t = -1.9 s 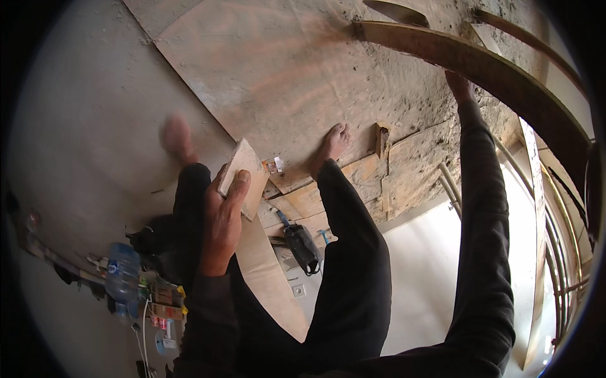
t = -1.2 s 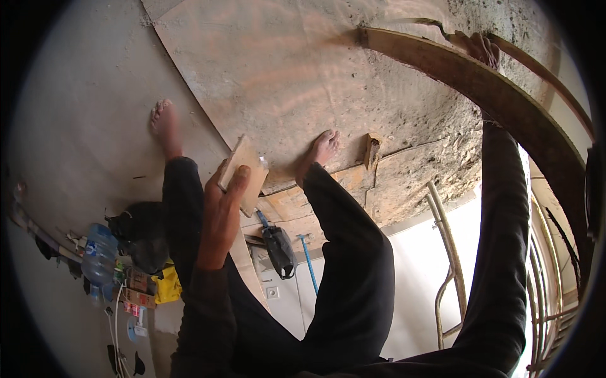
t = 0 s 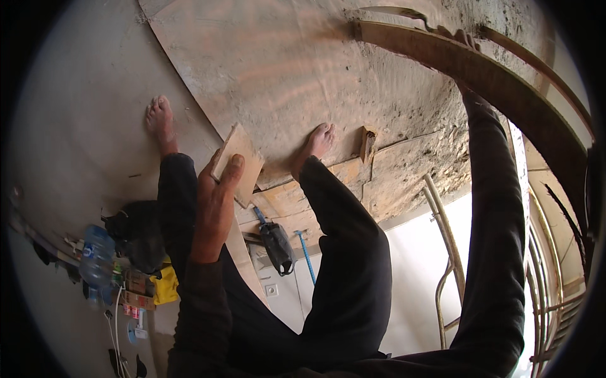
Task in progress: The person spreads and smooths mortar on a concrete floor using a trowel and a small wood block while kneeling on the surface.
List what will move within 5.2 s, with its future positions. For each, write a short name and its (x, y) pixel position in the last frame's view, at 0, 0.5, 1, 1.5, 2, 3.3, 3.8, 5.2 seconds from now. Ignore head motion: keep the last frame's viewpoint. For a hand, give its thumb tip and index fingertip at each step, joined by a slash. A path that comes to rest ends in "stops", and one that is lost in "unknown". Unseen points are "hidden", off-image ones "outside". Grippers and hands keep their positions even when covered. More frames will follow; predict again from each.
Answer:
steel trowel with wooden handle: (409, 14) (391, 83) (406, 102) (389, 96) (365, 83) (368, 108) (382, 171) (310, 192)
small flat square wood block: (239, 164) (237, 167) (237, 176) (242, 181) (242, 181) (226, 180) (217, 183) (68, 182)
left hand: (238, 160)/(235, 150) (232, 165)/(233, 153) (233, 173)/(234, 158) (243, 176)/(242, 162) (240, 175)/(242, 164) (226, 174)/(229, 163) (215, 175)/(215, 159) (46, 180)/(65, 152)
right hand: (452, 55)/(451, 39) (412, 115)/(414, 105) (397, 124)/(392, 128) (389, 123)/(386, 126) (381, 113)/(379, 119) (384, 144)/(389, 140) (374, 191)/(370, 199) (286, 236)/(278, 228)

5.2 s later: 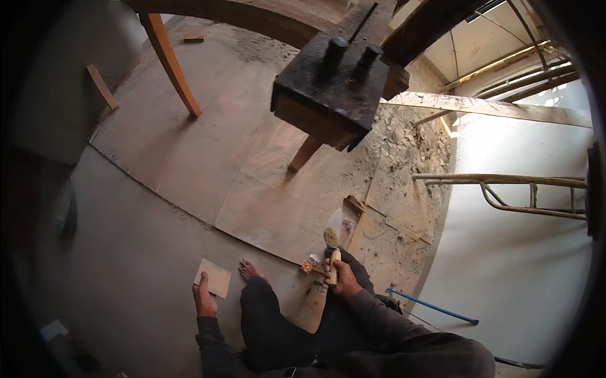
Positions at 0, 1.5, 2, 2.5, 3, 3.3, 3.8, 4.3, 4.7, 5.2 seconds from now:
steel trowel with wooden handle: (332, 238) (394, 231) (396, 253) (397, 241) (394, 293) (392, 298) (397, 277) (394, 248) (402, 248) (409, 241)
small flat square wood block: (214, 278) (364, 201) (363, 199) (367, 205) (369, 206) stops
thin plywood strip: hidden (409, 225) (409, 225) (409, 225) (409, 225) (409, 225) (409, 225) (409, 225) (398, 232) (388, 244)
left hand: (203, 273)/(208, 269) (368, 195)/(361, 198) (367, 195)/(358, 199) (371, 202)/(363, 207) (374, 202)/(365, 206) stops
right hand: (334, 260)/(327, 260) (384, 243)/(382, 244) (386, 257)/(384, 259) (389, 251)/(387, 252) (382, 292)/(383, 296) (381, 296)/(381, 300) (384, 281)/(386, 284) (385, 263)/(388, 263) (391, 257)/(392, 257) (396, 243)/(398, 246)

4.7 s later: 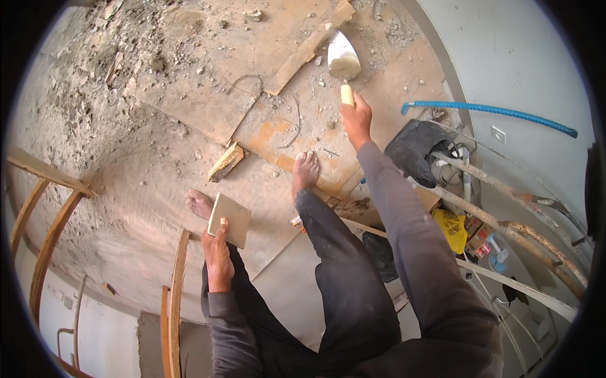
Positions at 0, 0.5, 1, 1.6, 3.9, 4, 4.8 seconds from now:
steel trowel with wooden handle: (344, 64) (338, 42) (300, 33) (277, 80) (276, 149) (277, 152) (253, 144)
small flat square wood block: (230, 220) (229, 215) (220, 217) (216, 222) (241, 206) (242, 193) (204, 168)
thin plywood strip: (307, 51) (322, 43) (340, 36) stops
left hand: (225, 220)/(232, 217) (222, 217)/(229, 212) (214, 220)/(223, 213) (210, 223)/(219, 217) (241, 210)/(234, 206) (242, 198)/(235, 194) (200, 170)/(200, 170)
right hand: (348, 106)/(350, 96) (327, 78)/(335, 71) (293, 69)/(300, 60) (273, 119)/(279, 111) (293, 190)/(295, 186) (293, 194)/(294, 191) (281, 206)/(281, 186)

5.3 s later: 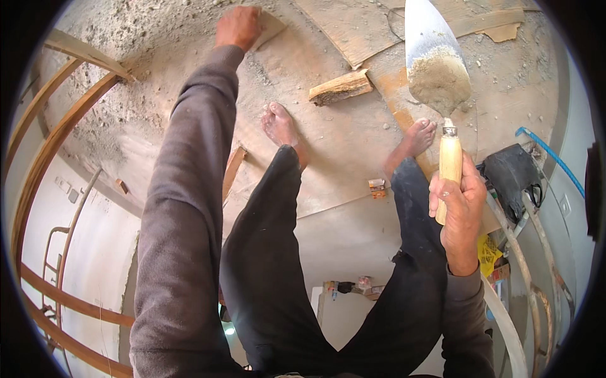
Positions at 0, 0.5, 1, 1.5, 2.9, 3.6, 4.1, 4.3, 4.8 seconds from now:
steel trowel with wooden handle: (439, 81) (423, 80) (426, 78) (416, 83) (398, 94) (412, 93) (423, 99) stops
small flat square wood block: (268, 27) (311, 60) (257, 23) (230, 38) (327, 94) (344, 91) (355, 89) (281, 43) (309, 61)
rough split chunk of timber: (341, 87) (341, 87) (341, 87) (341, 87) (349, 95) (386, 130) stops
left hand: (255, 23)/(255, 14) (300, 55)/(303, 54) (246, 30)/(248, 26) (225, 35)/(222, 29) (329, 99)/(326, 96) (273, 23)/(269, 11) (342, 83)/(342, 82) (279, 35)/(270, 29) (302, 48)/(293, 42)
right hand: (443, 176)/(441, 146) (437, 182)/(432, 147) (436, 180)/(434, 144) (430, 179)/(428, 143) (419, 182)/(417, 149) (429, 180)/(428, 148) (432, 179)/(430, 152) stops

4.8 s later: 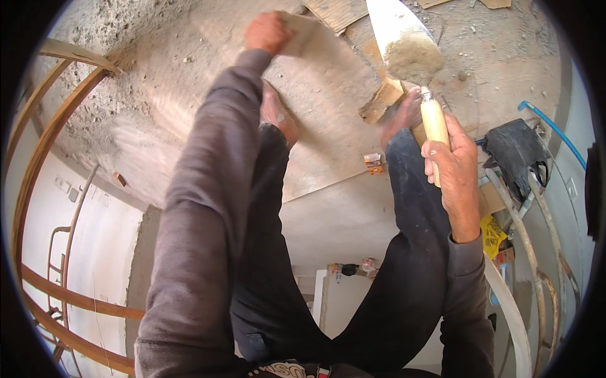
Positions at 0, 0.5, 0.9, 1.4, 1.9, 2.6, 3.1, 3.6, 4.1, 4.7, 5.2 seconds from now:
steel trowel with wooden handle: (413, 59) (421, 68) (388, 52) (350, 126) (314, 60) (294, 28) (307, 63) (288, 60) (290, 62) (278, 66) (279, 56)
small flat square wood block: (299, 34) (263, 50) (363, 190) (339, 190) (328, 182) (314, 183) (304, 189) (305, 189) (301, 192) (268, 179) (292, 166)
left hand: (291, 22)/(281, 17) (258, 41)/(250, 50) (354, 207)/(342, 200) (339, 203)/(327, 198) (328, 197)/(317, 195) (312, 198)/(303, 194) (307, 202)/(296, 199) (306, 204)/(297, 199) (303, 205)/(293, 200) (276, 196)/(265, 191) (308, 191)/(302, 186)
right hand: (432, 144)/(426, 118) (428, 138)/(424, 119) (422, 126)/(422, 102) (381, 129)/(383, 120) (346, 57)/(354, 51) (323, 29)/(334, 19) (334, 54)/(344, 44) (315, 57)/(325, 46) (314, 57)/(323, 46) (297, 55)/(304, 42) (305, 51)/(316, 38)

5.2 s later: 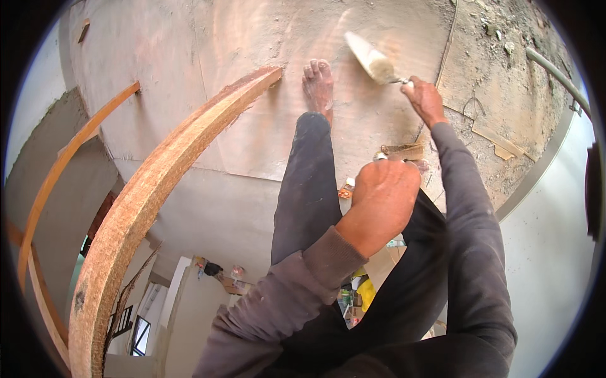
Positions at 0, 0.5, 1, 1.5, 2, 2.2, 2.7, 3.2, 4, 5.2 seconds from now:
steel trowel with wooden handle: (379, 67) (287, 64) (355, 11) (384, 3) (293, 45) outside (319, 34) (356, 43) (356, 2) outside
left hand: (406, 188)/(404, 181) (397, 206)/(396, 203) (400, 198)/(399, 199) (403, 192)/(401, 193) (402, 189)/(401, 187) (399, 185)/(400, 182) (401, 189)/(399, 189) (399, 183)/(407, 172) (408, 171)/(407, 173) (411, 169)/(411, 169)
right hand: (405, 86)/(413, 85) (321, 67)/(323, 65) (383, 33)/(389, 35) (403, 26)/(410, 27) (328, 43)/(331, 44) outside/(383, 1) (354, 37)/(359, 38) (387, 50)/(392, 48) (391, 5)/(397, 6) outside

